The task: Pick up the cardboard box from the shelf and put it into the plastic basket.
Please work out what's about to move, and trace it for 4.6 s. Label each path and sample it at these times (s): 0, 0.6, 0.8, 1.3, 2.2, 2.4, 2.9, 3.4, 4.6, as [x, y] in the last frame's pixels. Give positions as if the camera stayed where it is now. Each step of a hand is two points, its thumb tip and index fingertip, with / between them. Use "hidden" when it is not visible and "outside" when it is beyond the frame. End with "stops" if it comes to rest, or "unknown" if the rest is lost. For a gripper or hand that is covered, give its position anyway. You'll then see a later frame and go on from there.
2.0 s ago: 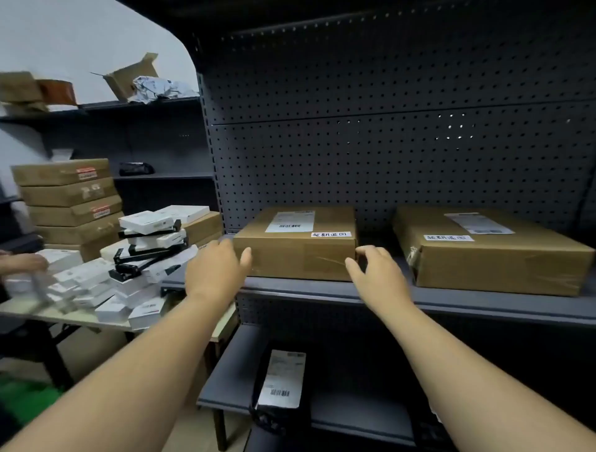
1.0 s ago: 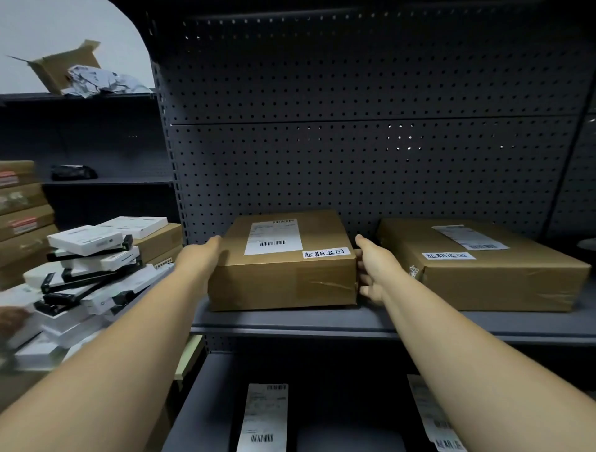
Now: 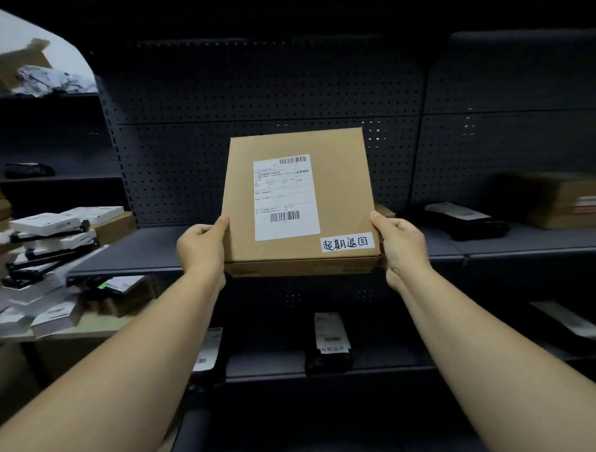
flat cardboard box with large shipping label: [300, 201] [586, 223] outside outside outside outside outside outside outside
left hand: [221, 213]/[222, 232] [462, 215]/[463, 232] [553, 221]/[553, 232] outside outside outside outside outside outside
right hand: [369, 211]/[371, 224] outside outside outside outside outside outside outside outside

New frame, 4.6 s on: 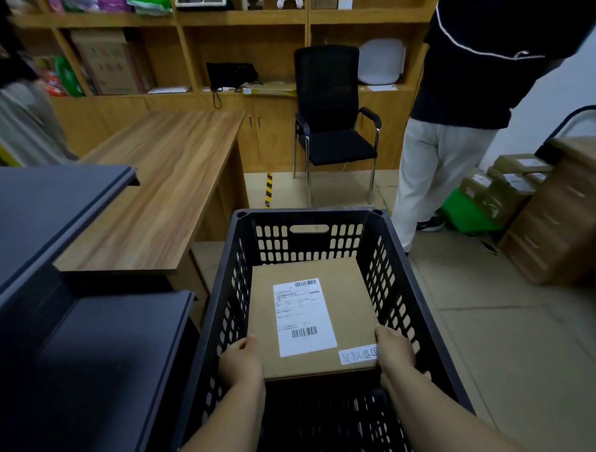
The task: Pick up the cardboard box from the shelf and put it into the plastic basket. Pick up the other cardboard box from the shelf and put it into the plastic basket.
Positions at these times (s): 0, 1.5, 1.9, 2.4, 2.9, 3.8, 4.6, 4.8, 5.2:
flat cardboard box with large shipping label: [312, 317] [308, 314] [298, 327] [298, 327] [298, 327] [298, 327] hidden hidden hidden
left hand: [251, 338]/[260, 342] [260, 324]/[261, 327] [272, 307]/[268, 308] [266, 338]/[254, 334] outside unknown
right hand: [378, 337]/[373, 341] [361, 320]/[362, 318] [358, 311]/[357, 295] [355, 348]/[355, 319] outside/[357, 427] unknown

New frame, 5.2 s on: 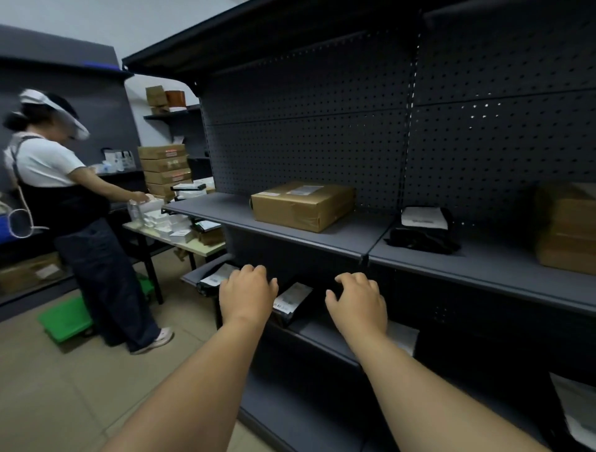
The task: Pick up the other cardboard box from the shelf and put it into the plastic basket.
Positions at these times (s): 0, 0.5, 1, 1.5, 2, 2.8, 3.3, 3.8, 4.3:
flat cardboard box with narrow shipping label: [304, 205] [304, 205] [304, 205] [301, 206] [301, 208] [285, 181] [291, 179] [344, 178] [501, 200]
left hand: [273, 273]/[261, 277] [276, 207]/[265, 211] [271, 185]/[263, 188] [274, 182]/[267, 193] [274, 185]/[271, 197] [247, 181]/[251, 179] [253, 180]/[255, 176] [300, 177]/[305, 172] [411, 187]/[419, 180]
right hand: [329, 284]/[336, 272] [327, 218]/[334, 211] [327, 199]/[336, 197] [327, 189]/[332, 200] [321, 195]/[322, 205] [304, 188]/[317, 188] [314, 190]/[324, 187] [369, 195]/[385, 191] [565, 246]/outside

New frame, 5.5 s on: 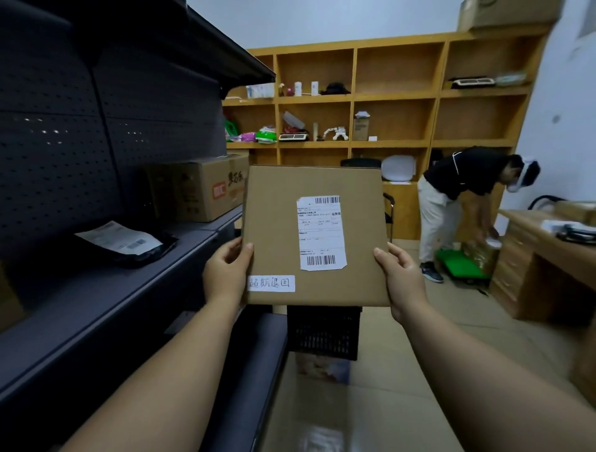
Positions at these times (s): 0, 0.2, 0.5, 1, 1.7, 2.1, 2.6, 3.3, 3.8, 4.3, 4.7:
flat cardboard box with narrow shipping label: [316, 236] [313, 217] [315, 204] [325, 196] [333, 205] [330, 222] [330, 229] [330, 239] [329, 244] stops
left hand: [248, 243]/[245, 236] [256, 220]/[252, 214] [269, 205]/[265, 201] [289, 195]/[285, 192] [306, 201]/[302, 202] [307, 216]/[304, 218] [306, 224]/[304, 227] [307, 233]/[307, 236] [307, 238]/[307, 241] [306, 239]/[303, 243] [309, 228]/[305, 230]
right hand: [376, 249]/[379, 243] [361, 227]/[366, 224] [355, 213]/[361, 211] [356, 201]/[362, 200] [355, 204]/[358, 206] [354, 215]/[357, 220] [349, 224]/[352, 228] [348, 234]/[350, 237] [347, 242]/[348, 242] [347, 242]/[349, 244] [345, 228]/[349, 229]

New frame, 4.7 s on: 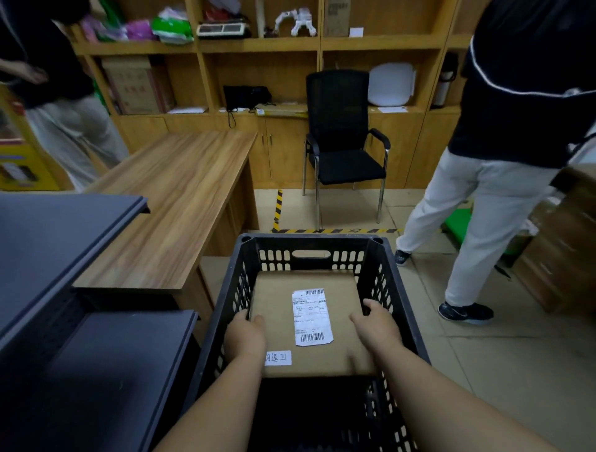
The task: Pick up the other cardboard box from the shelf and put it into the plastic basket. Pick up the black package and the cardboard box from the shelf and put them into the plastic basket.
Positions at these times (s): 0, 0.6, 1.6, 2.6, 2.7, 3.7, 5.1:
left hand: [255, 313]/[247, 309] [249, 364]/[238, 354] unknown
right hand: [353, 311]/[360, 300] [344, 362]/[347, 323] unknown

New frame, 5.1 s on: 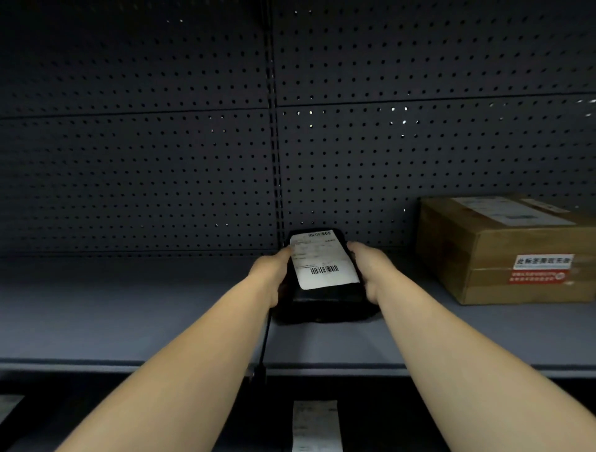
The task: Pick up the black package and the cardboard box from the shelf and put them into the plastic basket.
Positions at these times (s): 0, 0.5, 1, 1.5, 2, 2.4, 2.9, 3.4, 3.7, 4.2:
black package with white label: [323, 276] [313, 248] [314, 238] [323, 271] [318, 289] stops
left hand: [295, 245]/[293, 261] [283, 239]/[285, 231] [281, 233]/[282, 223] [292, 250]/[288, 254] [291, 269]/[289, 278] [285, 256]/[278, 271] [313, 260]/[296, 271] [407, 245]/[384, 260] [475, 234]/[458, 258] [466, 213]/[465, 241]
right hand: [343, 243]/[333, 256] [345, 237]/[346, 228] [347, 231]/[349, 220] [342, 251]/[343, 259] [336, 271]/[340, 276] [354, 254]/[359, 262] [371, 268]/[380, 261] [490, 262]/[495, 251] outside outside

